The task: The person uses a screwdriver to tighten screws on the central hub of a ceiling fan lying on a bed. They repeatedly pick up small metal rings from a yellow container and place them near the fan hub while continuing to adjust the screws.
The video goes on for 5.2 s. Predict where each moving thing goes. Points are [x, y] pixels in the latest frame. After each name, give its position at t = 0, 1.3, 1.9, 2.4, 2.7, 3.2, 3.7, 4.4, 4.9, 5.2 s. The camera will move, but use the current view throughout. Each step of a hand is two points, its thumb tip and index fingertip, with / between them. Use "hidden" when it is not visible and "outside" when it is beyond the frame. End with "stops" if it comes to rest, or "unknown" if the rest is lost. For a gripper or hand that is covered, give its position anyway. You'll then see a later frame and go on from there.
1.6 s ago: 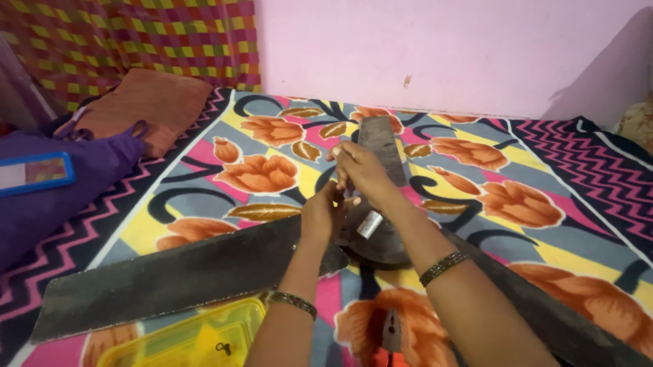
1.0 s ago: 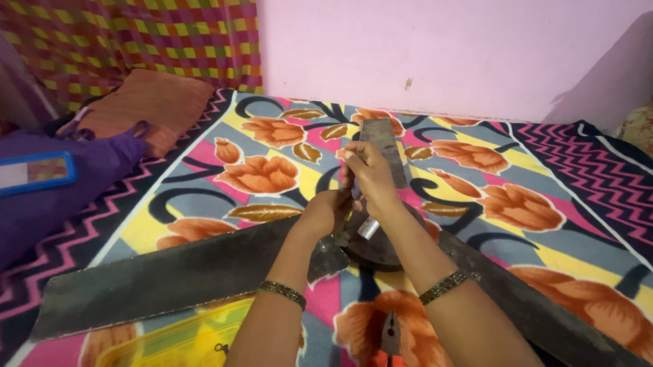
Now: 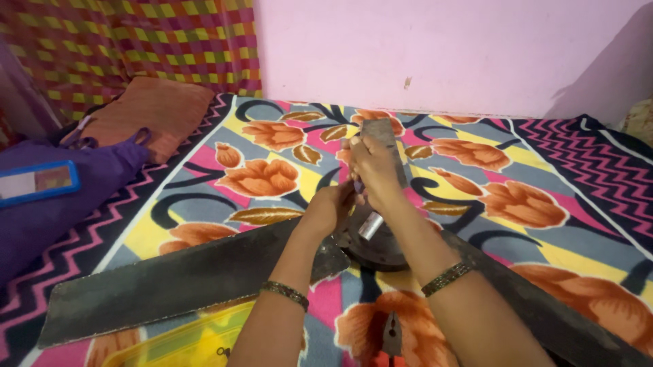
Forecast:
purple-handled screwdriver: [358, 186] [370, 194] [351, 194] [341, 201] [338, 201] [334, 202] [330, 203] [462, 198] [453, 214] [450, 216]
left hand: [349, 182]/[363, 185] [362, 202]/[363, 193] [347, 202]/[344, 192] [349, 204]/[339, 195] [344, 202]/[342, 188] [349, 209]/[347, 208] [344, 213]/[342, 200] [456, 213]/[453, 209] [455, 228]/[446, 218] [454, 228]/[444, 219]
right hand: [353, 142]/[343, 150] [373, 147]/[364, 156] [350, 164]/[351, 164] [321, 179]/[324, 171] [333, 173]/[333, 170] [342, 178]/[342, 177] [323, 190]/[331, 187] [473, 145]/[461, 160] [458, 163]/[452, 179] [454, 163]/[447, 180]

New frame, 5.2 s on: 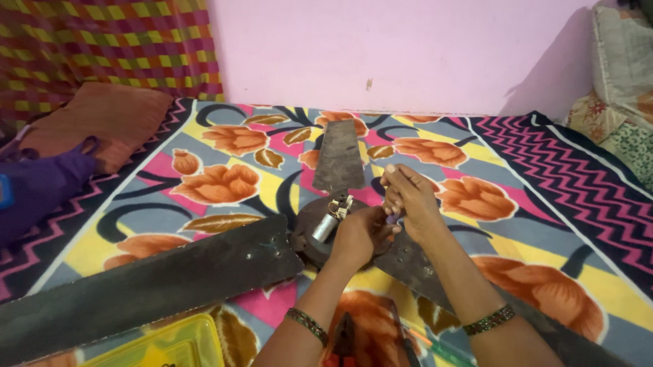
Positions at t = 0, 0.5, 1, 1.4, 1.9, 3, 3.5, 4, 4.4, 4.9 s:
purple-handled screwdriver: [392, 218] [379, 212] [363, 212] [377, 214] [380, 210] [382, 212] [382, 209] stops
left hand: [397, 230]/[390, 221] [383, 226]/[375, 217] [375, 225]/[367, 213] [379, 229]/[373, 219] [385, 226]/[373, 217] [391, 224]/[367, 219] [390, 226]/[375, 219] [383, 228]/[372, 224] [386, 228]/[372, 226] [383, 230]/[368, 230]
right hand: [390, 167]/[386, 183] [378, 167]/[372, 181] [362, 166]/[359, 184] [374, 167]/[374, 189] [380, 168]/[370, 177] [365, 187]/[378, 187] [388, 203]/[367, 191] [390, 199]/[370, 189] [384, 198]/[373, 192] [384, 195]/[393, 188]

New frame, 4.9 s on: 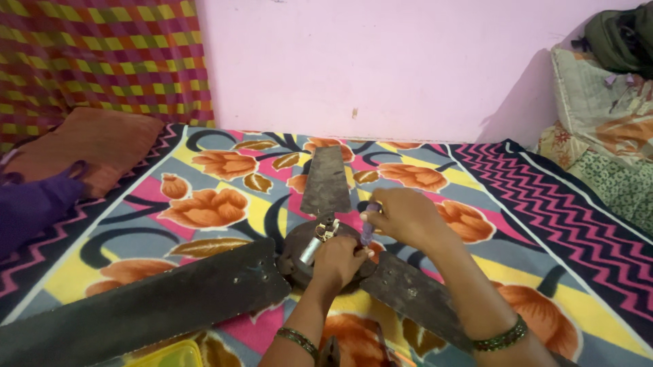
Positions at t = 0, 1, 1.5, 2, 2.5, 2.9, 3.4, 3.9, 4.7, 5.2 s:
purple-handled screwdriver: [368, 227] [371, 225] [373, 229] [376, 223] [376, 225] [379, 226] [382, 225] [381, 226] [384, 228] [354, 262]
small dark screw: hidden hidden hidden [365, 260] [362, 262] [363, 262] [363, 264] [360, 265] [337, 253] [303, 253]
left hand: [371, 252]/[357, 252] [372, 257]/[360, 254] [372, 261]/[360, 258] [370, 261]/[360, 258] [369, 261]/[358, 258] [369, 263]/[362, 259] [362, 265]/[359, 261] [362, 269]/[360, 259] [338, 259]/[338, 249] [301, 260]/[301, 250]
right hand: [372, 219]/[380, 212] [369, 223]/[367, 193] [373, 219]/[374, 212] [379, 212]/[371, 193] [379, 216]/[378, 190] [382, 216]/[385, 191] [388, 217]/[384, 192] [385, 219]/[379, 194] [390, 239]/[384, 220] [326, 300]/[325, 288]

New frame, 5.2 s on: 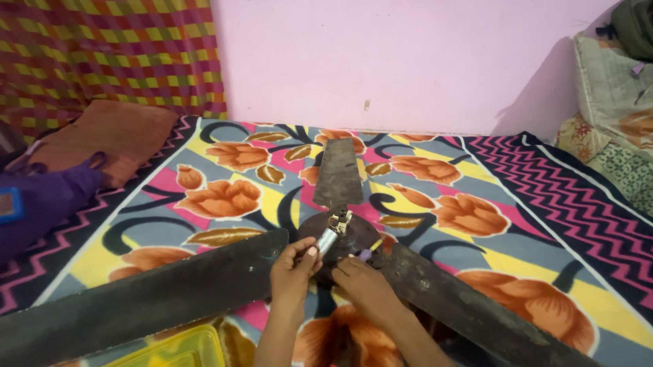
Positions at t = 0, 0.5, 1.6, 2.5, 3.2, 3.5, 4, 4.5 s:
purple-handled screwdriver: [367, 254] [366, 255] hidden [353, 271] stops
small dark screw: [315, 245] [318, 246] [330, 242] [329, 238] [320, 228] [269, 225] [171, 333] [170, 364]
small metal ring washer: hidden hidden [331, 244] [360, 233] [335, 234] [281, 251] [190, 345] outside
left hand: [313, 251]/[313, 241] [315, 251]/[316, 243] [328, 247]/[331, 246] [324, 243]/[332, 243] [314, 233]/[317, 223] [255, 235]/[263, 229] [152, 350]/[148, 340] outside
right hand: [338, 291]/[337, 279] [333, 291]/[331, 274] [333, 259]/[329, 243] [364, 238]/[359, 233] [341, 240]/[336, 225] [288, 258]/[287, 244] [189, 357]/[189, 344] outside/[188, 364]

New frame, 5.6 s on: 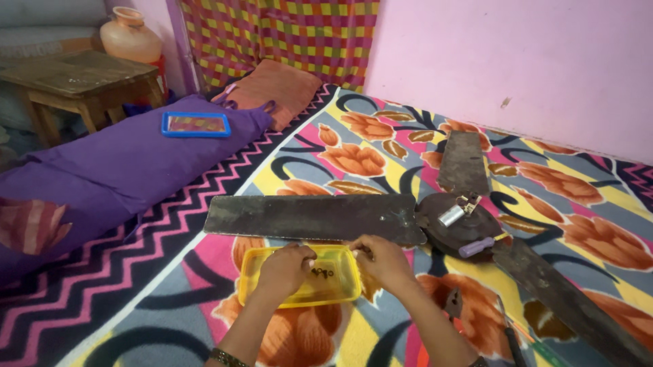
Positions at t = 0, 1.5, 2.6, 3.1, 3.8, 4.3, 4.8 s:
purple-handled screwdriver: [480, 246] [533, 234] [546, 205] [545, 205] [538, 202] [530, 203] [534, 209]
left hand: [310, 261]/[312, 258] [496, 218]/[502, 209] [534, 221]/[527, 214] [534, 221]/[529, 212] [532, 220]/[529, 217] [529, 219]/[526, 212] [519, 224]/[518, 219]
right hand: [353, 254]/[354, 248] [529, 234]/[531, 216] [539, 215]/[554, 186] [537, 214]/[554, 187] [543, 188]/[537, 177] [540, 184]/[528, 184] [551, 174]/[539, 181]

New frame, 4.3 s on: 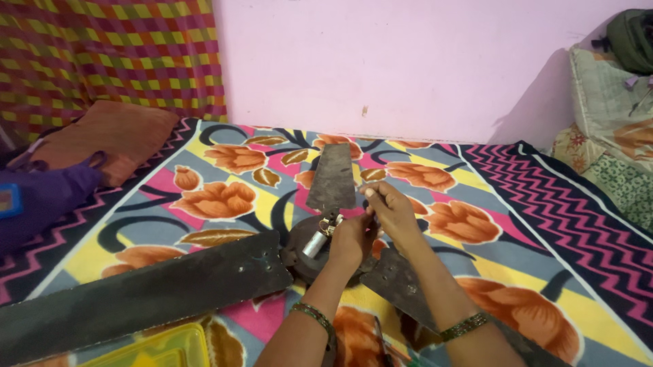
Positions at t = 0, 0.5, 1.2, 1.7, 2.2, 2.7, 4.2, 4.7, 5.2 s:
purple-handled screwdriver: [370, 211] [376, 216] [359, 214] [368, 214] [377, 214] [383, 222] [395, 223] [381, 219] [378, 220]
left hand: [377, 225]/[374, 219] [372, 232]/[371, 227] [366, 227]/[363, 220] [352, 238]/[351, 235] [378, 243]/[374, 230] [378, 235]/[382, 227] [389, 231]/[391, 222] [378, 229]/[379, 228] [379, 228]/[376, 221]
right hand: [369, 193]/[361, 194] [375, 180]/[369, 189] [356, 180]/[352, 184] [324, 195]/[322, 204] [378, 177]/[371, 180] [397, 180]/[389, 184] [415, 183]/[406, 191] [383, 179]/[376, 183] [375, 170]/[374, 189]

